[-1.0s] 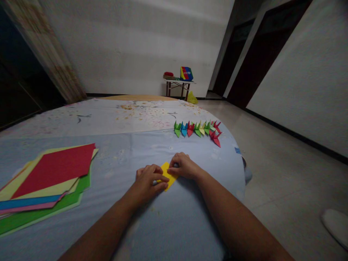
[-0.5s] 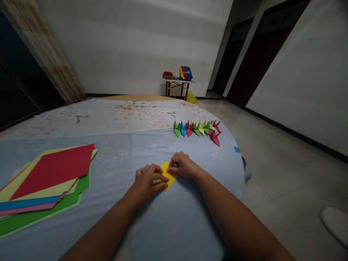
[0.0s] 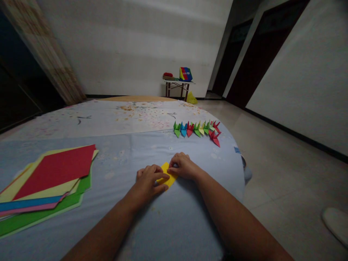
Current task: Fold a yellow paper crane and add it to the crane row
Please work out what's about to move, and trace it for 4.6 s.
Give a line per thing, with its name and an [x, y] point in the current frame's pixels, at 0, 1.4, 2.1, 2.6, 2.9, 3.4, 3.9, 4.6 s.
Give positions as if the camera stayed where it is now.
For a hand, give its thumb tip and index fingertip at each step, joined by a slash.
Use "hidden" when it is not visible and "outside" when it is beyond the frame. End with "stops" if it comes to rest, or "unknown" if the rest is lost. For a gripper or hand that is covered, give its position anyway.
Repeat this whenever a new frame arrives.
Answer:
left hand: [166, 187]/[169, 179] [167, 185]/[169, 178] [168, 186]/[170, 177] [167, 186]/[170, 177] [167, 186]/[170, 178] [164, 177]/[167, 173] [160, 177]/[165, 174] [160, 177]/[169, 168]
right hand: [169, 171]/[170, 169] [169, 171]/[170, 167] [172, 163]/[176, 162] [171, 167]/[175, 163] [167, 167]/[172, 163] [170, 167]/[172, 167] [167, 167]/[170, 164] [168, 177]/[173, 166]

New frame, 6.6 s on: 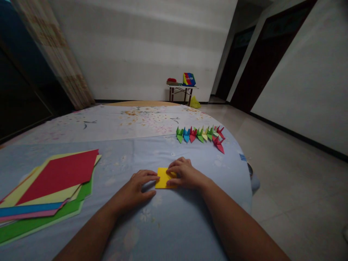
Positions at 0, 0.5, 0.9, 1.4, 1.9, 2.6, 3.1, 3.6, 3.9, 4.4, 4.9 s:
left hand: [154, 191]/[161, 179] [157, 183]/[160, 183] [160, 175]/[162, 178] [161, 187]/[165, 181] [163, 192]/[164, 180] [167, 194]/[164, 180] [167, 191]/[165, 178] [166, 195]/[168, 180] [169, 196]/[168, 180] [170, 198]/[168, 181] [169, 200]/[170, 184]
right hand: [167, 185]/[166, 176] [167, 189]/[164, 175] [165, 181]/[165, 177] [165, 178]/[165, 175] [167, 178]/[164, 175] [176, 178]/[165, 176] [174, 178]/[168, 177] [174, 177]/[168, 177] [173, 177]/[168, 177] [171, 183]/[169, 176] [173, 178]/[169, 176]

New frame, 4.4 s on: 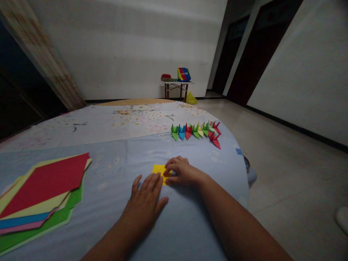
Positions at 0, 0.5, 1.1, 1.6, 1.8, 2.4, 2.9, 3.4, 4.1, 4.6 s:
left hand: [166, 199]/[164, 181] [164, 201]/[166, 185] [165, 201]/[169, 184] [168, 201]/[170, 185] [168, 200]/[170, 185] [168, 201]/[170, 185] stops

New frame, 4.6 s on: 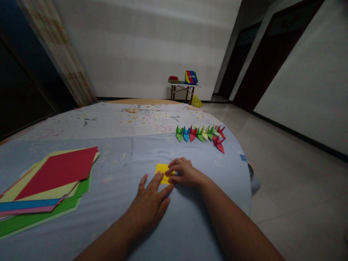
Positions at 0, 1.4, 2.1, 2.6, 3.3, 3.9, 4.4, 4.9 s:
left hand: [167, 199]/[174, 187] [166, 200]/[167, 182] [163, 191]/[166, 179] [156, 180]/[161, 176] [158, 191]/[166, 180] [159, 194]/[168, 180] [160, 197]/[169, 186] [151, 197]/[164, 182]

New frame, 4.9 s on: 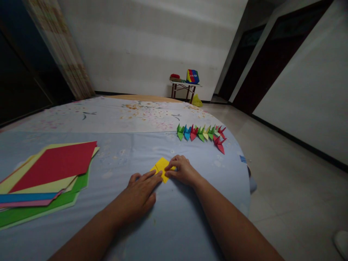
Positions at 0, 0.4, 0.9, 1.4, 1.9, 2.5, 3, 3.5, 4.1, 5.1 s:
left hand: [151, 195]/[164, 180] [149, 196]/[165, 180] [148, 197]/[165, 181] [147, 197]/[165, 180] [149, 196]/[164, 179] [153, 194]/[165, 180] [155, 190]/[164, 180] [153, 192]/[168, 180] [153, 190]/[167, 179] [152, 168]/[151, 159]
right hand: [166, 175]/[166, 171] [166, 174]/[166, 170] [166, 174]/[165, 170] [166, 175]/[166, 170] [166, 175]/[166, 170] [164, 174]/[165, 171] [165, 174]/[166, 170] [165, 172]/[166, 169] [165, 165]/[166, 161] [165, 160]/[167, 151]

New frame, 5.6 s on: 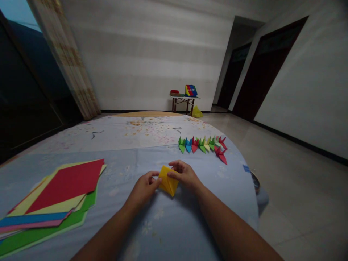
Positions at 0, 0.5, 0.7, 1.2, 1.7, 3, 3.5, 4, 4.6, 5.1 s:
folded yellow paper: [169, 181] [165, 177] [165, 179] [165, 180] [164, 184] [168, 188] [167, 185] stops
right hand: [168, 174]/[169, 166] [168, 176]/[170, 174] [167, 177]/[171, 176] [168, 174]/[170, 173] [167, 176]/[168, 175] [169, 177]/[169, 176] [170, 173]/[167, 173] [170, 175]/[170, 177] stops

